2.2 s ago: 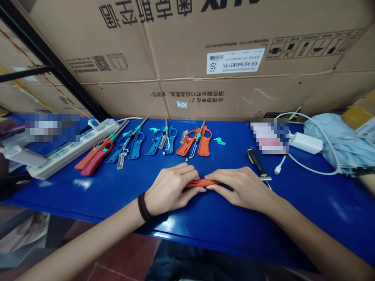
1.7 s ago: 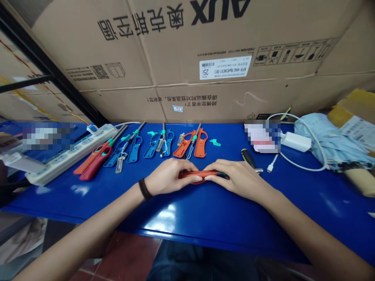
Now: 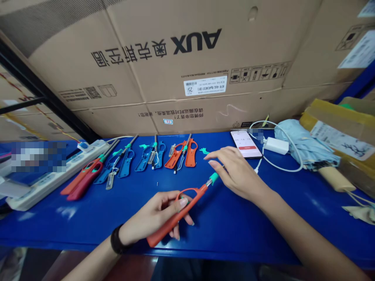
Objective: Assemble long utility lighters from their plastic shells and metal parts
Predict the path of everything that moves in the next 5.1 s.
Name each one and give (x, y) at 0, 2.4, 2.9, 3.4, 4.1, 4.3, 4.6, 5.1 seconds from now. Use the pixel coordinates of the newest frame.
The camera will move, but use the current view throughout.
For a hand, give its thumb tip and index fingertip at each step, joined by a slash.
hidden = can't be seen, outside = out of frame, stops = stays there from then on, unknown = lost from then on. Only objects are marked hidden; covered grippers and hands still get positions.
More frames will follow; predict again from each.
assembled orange utility lighter: (190, 205) (220, 159) (220, 159) (220, 159) (221, 158) (222, 157) (222, 157) (219, 155)
tiny silver screw: (157, 184) (157, 184) (155, 181) (166, 193) (230, 168) (230, 177) hidden hidden
right hand: (212, 161)/(208, 163) (167, 182)/(171, 181) (151, 183)/(156, 181) (169, 194)/(171, 195) (230, 169)/(230, 173) (230, 177)/(232, 180) (234, 168)/(233, 172) (231, 159)/(231, 163)

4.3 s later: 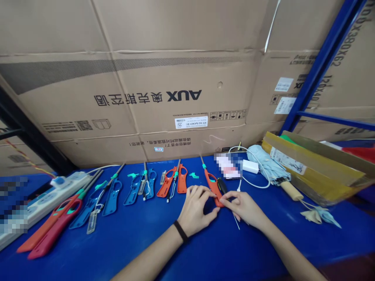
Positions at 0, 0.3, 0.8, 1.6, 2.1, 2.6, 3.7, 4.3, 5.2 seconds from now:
orange lighter shell half with slot: (165, 187) (165, 187) (165, 187) (167, 181) (167, 188) hidden (153, 227) (153, 227) (156, 231)
orange lighter shell half: (182, 180) (182, 180) (182, 180) (180, 180) (178, 189) hidden (169, 204) stops
metal lighter barrel with green collar and wired igniter: (176, 175) (176, 175) (176, 175) (176, 176) (175, 182) hidden (168, 204) stops
green plastic trigger: (194, 176) (194, 176) (194, 176) (194, 176) (194, 176) (193, 187) (192, 187) (181, 185) (181, 185)
clear plastic gas tank: (163, 178) (163, 178) (163, 178) (162, 177) (162, 185) hidden (154, 204) (154, 208) hidden
left hand: (218, 209)/(217, 199) (218, 208)/(219, 197) (211, 201)/(213, 194) (177, 195)/(182, 181) (177, 209)/(180, 190) unknown
right hand: (220, 200)/(222, 202) (222, 191)/(222, 194) (219, 183)/(219, 185) (180, 200)/(178, 189) (183, 195)/(179, 193) (193, 188)/(187, 186) (190, 194)/(191, 195) (190, 197)/(190, 199) (167, 242)/(170, 235)

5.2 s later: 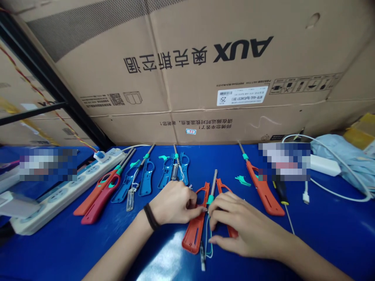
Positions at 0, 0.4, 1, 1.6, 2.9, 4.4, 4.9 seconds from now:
orange lighter shell half with slot: (196, 225) (198, 227) (203, 249) (209, 252) stops
metal lighter barrel with green collar and wired igniter: (210, 200) (213, 203) (219, 195) (219, 190) stops
left hand: (201, 206)/(190, 213) (200, 207)/(190, 215) (206, 222)/(194, 227) (203, 249)/(201, 232) (209, 245)/(210, 214) (215, 236)/(205, 217) (214, 227)/(207, 212)
right hand: (213, 244)/(215, 236) (217, 271)/(209, 249) (221, 247)/(221, 243) (213, 233)/(206, 236) (230, 186)/(229, 190) (242, 183)/(239, 181) (240, 185)/(235, 179)

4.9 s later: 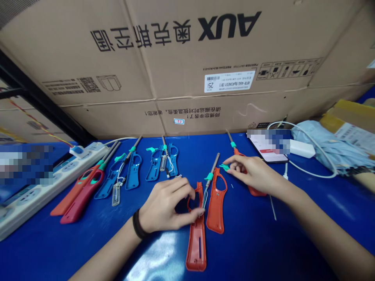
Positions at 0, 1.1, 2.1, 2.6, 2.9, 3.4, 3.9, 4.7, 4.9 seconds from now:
orange lighter shell half with slot: (197, 235) (197, 239) (197, 239) (197, 239) (197, 241) (198, 245) (197, 246) (200, 239) (199, 239)
green plastic trigger: (226, 167) (187, 183) (204, 193) (202, 192) (201, 201) (204, 194) (201, 202) (204, 211) (203, 210)
left hand: (201, 212)/(195, 199) (190, 188)/(189, 175) (208, 209)/(206, 184) (201, 200)/(197, 204) (198, 217)/(190, 219) (196, 217)/(193, 224) (196, 215)/(194, 226) (202, 245)/(197, 228) (203, 261)/(198, 227)
right hand: (227, 172)/(223, 167) (196, 217)/(195, 201) (203, 189)/(211, 187) (201, 188)/(198, 182) (198, 193)/(199, 191) (203, 184)/(199, 185) (198, 191)/(196, 191) (198, 207)/(196, 206) (198, 206)/(197, 207)

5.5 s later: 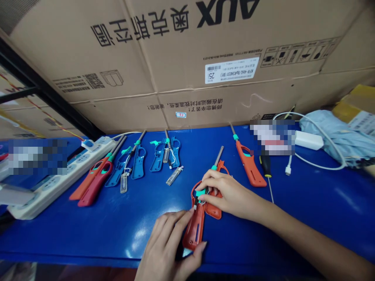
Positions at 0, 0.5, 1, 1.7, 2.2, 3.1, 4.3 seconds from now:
orange lighter shell half with slot: (195, 221) (194, 221) (195, 220) (193, 219) (193, 219) (197, 216) (190, 209)
metal lighter barrel with green collar and wired igniter: (214, 168) (214, 169) (221, 172) (223, 172) (224, 172) (223, 172) (223, 168)
left hand: (199, 240)/(197, 213) (195, 238)/(196, 211) (194, 236)/(197, 211) (193, 231)/(193, 209) (195, 232)/(193, 209) (195, 228)/(198, 211) (188, 217)/(193, 208)
right hand: (201, 198)/(196, 195) (199, 198)/(196, 194) (199, 198)/(195, 195) (202, 198)/(198, 194) (203, 201)/(200, 196) (203, 188)/(200, 191) (209, 193)/(207, 189)

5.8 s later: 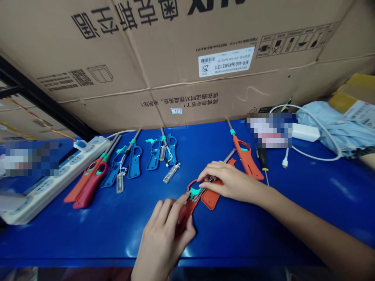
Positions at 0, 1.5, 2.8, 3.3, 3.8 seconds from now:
right hand: (202, 187)/(201, 186) (212, 179)/(211, 176) (214, 179)/(212, 178) (214, 177)/(208, 177) (215, 176)/(209, 179)

